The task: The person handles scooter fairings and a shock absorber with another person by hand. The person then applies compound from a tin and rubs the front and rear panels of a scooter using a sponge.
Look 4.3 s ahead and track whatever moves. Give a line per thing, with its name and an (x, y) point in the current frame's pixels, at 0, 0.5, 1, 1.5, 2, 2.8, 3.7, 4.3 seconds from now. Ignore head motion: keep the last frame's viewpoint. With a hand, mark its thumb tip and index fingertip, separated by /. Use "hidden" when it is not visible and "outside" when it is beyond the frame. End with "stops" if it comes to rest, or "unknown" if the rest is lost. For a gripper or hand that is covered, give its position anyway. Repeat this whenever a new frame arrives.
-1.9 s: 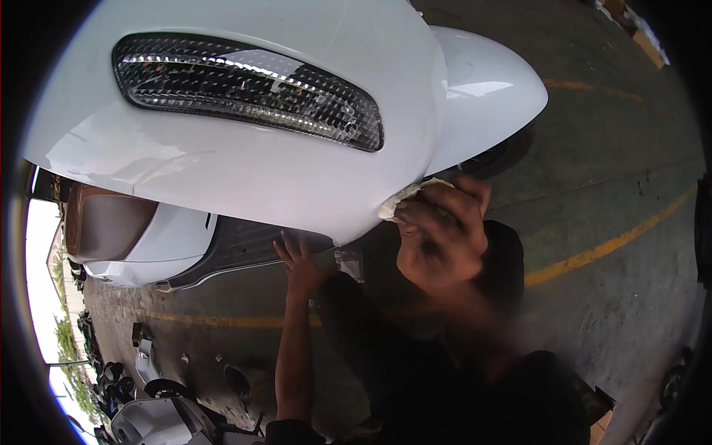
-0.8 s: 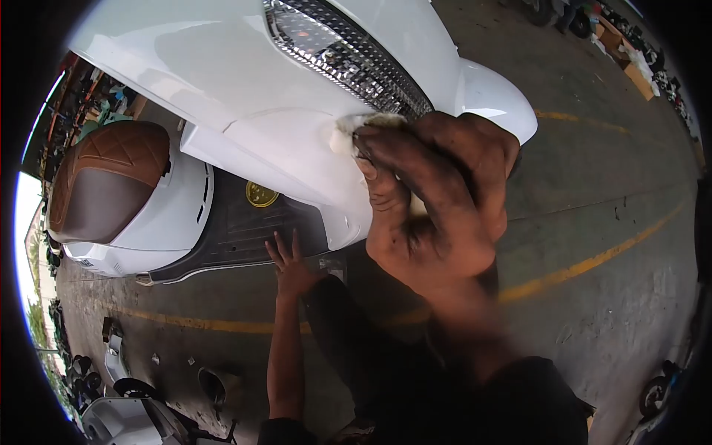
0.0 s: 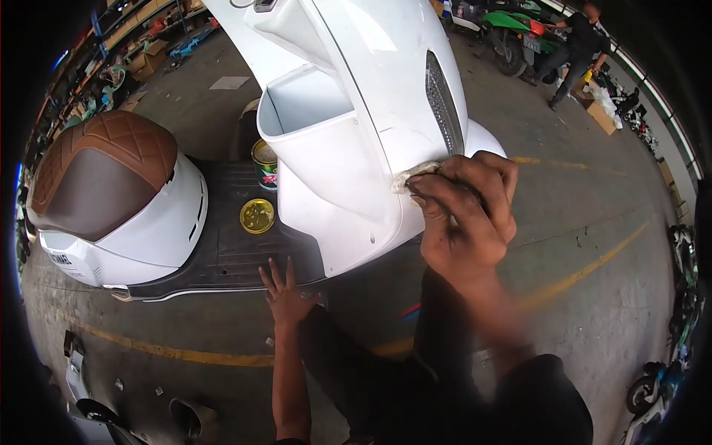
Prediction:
small dirty pale-yellow sponge: (417, 176) (399, 101) (442, 161) (388, 102) (389, 131) outside (435, 48) (421, 186)
right hand: (415, 187)/(413, 173) (417, 142)/(415, 127) (431, 162)/(439, 151) (418, 148)/(408, 135) (411, 164)/(387, 135) outside (422, 48)/(415, 30) (409, 178)/(417, 164)

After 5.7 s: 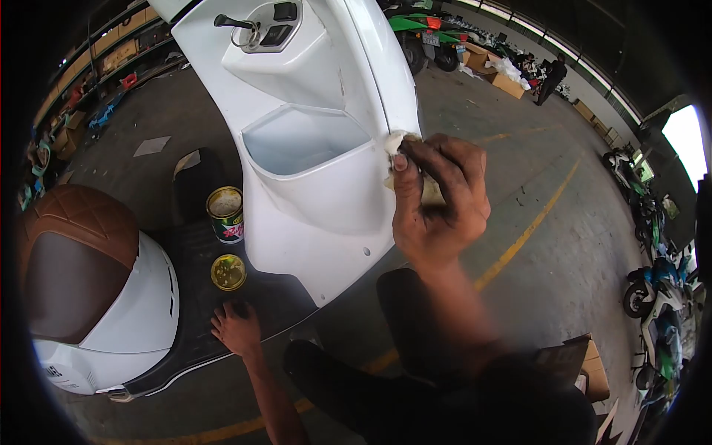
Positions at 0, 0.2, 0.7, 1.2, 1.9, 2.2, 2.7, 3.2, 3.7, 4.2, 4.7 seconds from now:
small dirty pale-yellow sponge: (403, 156) (404, 173) (403, 182) (398, 154) (405, 179) (404, 181) (400, 154) (401, 175) (405, 174) (407, 158) (415, 165)
right hand: (395, 162)/(410, 149) (395, 165)/(410, 152) (395, 173)/(407, 163) (393, 160)/(406, 147) (398, 172)/(408, 162) (396, 174)/(408, 165) (394, 162)/(406, 149) (395, 166)/(407, 155) (403, 180)/(413, 169) (406, 173)/(419, 158) (408, 170)/(419, 154)

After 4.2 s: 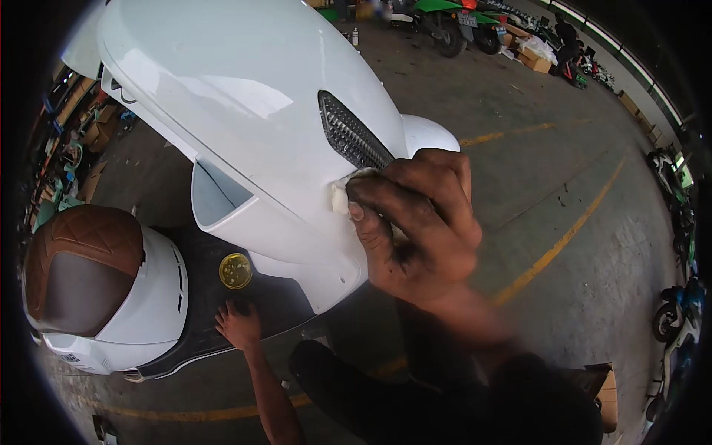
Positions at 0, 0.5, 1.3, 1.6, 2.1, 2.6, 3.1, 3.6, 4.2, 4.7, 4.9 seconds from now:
small dirty pale-yellow sponge: (350, 194) (364, 203) (375, 184) (379, 182) (307, 172) (156, 100) (285, 163) (391, 298) (429, 137) (455, 207) (398, 87)
right hand: (356, 210)/(362, 196) (361, 207)/(363, 190) (368, 210)/(364, 196) (378, 210)/(369, 197) (321, 205)/(299, 196) (222, 145)/(197, 136) (303, 202)/(307, 184) (384, 307)/(388, 299) (416, 148)/(418, 137) (437, 216)/(448, 195) (394, 85)/(398, 63)

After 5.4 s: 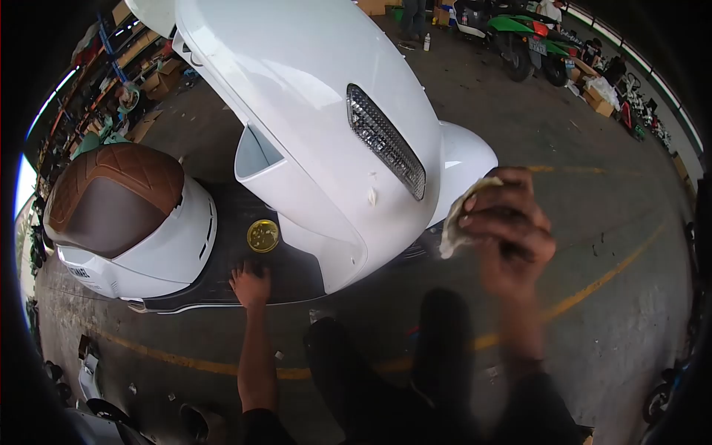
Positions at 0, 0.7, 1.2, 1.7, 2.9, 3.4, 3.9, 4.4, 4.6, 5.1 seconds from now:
small dirty pale-yellow sponge: (462, 215) (423, 312) (418, 338) (371, 337) hidden (73, 341) (81, 287) (75, 293) (73, 281) (84, 284)
left hand: (263, 269)/(253, 264) (262, 269)/(252, 265) (260, 267)/(251, 262) (267, 370)/(275, 360) (41, 267)/(44, 270) (32, 237)/(35, 236) (73, 191)/(78, 185) (73, 187)/(81, 183) (75, 183)/(82, 179) (75, 181)/(84, 174)
right hand: (451, 227)/(447, 221) (423, 321)/(420, 303) (422, 329)/(410, 324) (370, 333)/(359, 329) unknown

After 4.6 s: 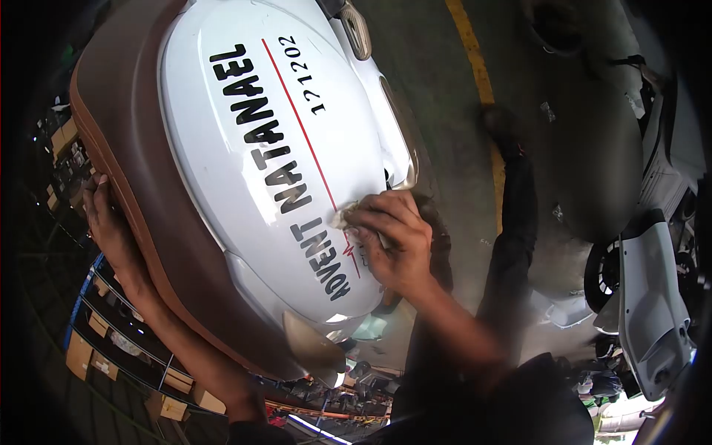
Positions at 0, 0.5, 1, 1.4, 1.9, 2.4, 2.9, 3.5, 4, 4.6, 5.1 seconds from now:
small dirty pale-yellow sponge: (347, 218) (311, 127) (357, 208) (350, 171) (360, 130) (346, 183) (361, 211) (322, 116) (322, 176) (325, 183) (309, 135)
right hand: (351, 225)/(345, 210) (332, 147)/(326, 131) (359, 215)/(355, 202) (359, 181)/(350, 166) (369, 133)/(368, 118) (355, 191)/(349, 180) (372, 226)/(372, 214) (340, 128)/(332, 114) (344, 184)/(329, 169) (348, 186)/(332, 174) (330, 144)/(314, 126)

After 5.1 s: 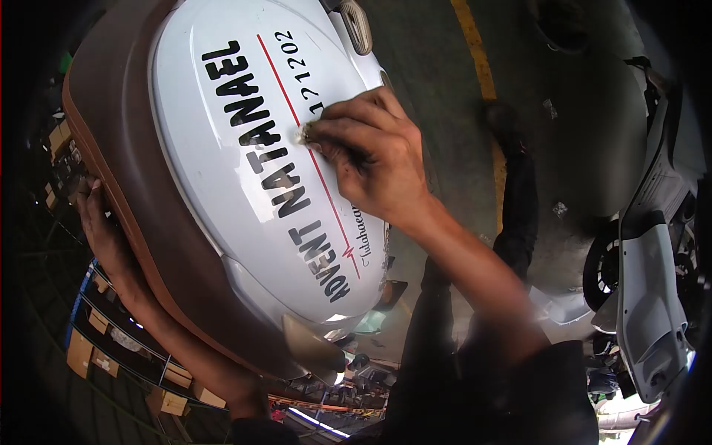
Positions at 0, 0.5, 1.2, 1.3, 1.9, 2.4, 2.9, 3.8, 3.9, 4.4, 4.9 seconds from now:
small dirty pale-yellow sponge: (307, 136) (374, 163) (380, 146) (381, 161) (385, 169) (382, 162) (376, 131) (360, 175) (375, 221) (329, 141) (342, 186)
right hand: (329, 144)/(313, 126) (376, 167)/(374, 157) (381, 149)/(381, 137) (384, 169)/(383, 158) (385, 180)/(385, 166) (383, 161)/(381, 150) (382, 136)/(377, 125) (368, 192)/(367, 176) (374, 227)/(374, 215) (348, 153)/(342, 136) (358, 191)/(338, 181)

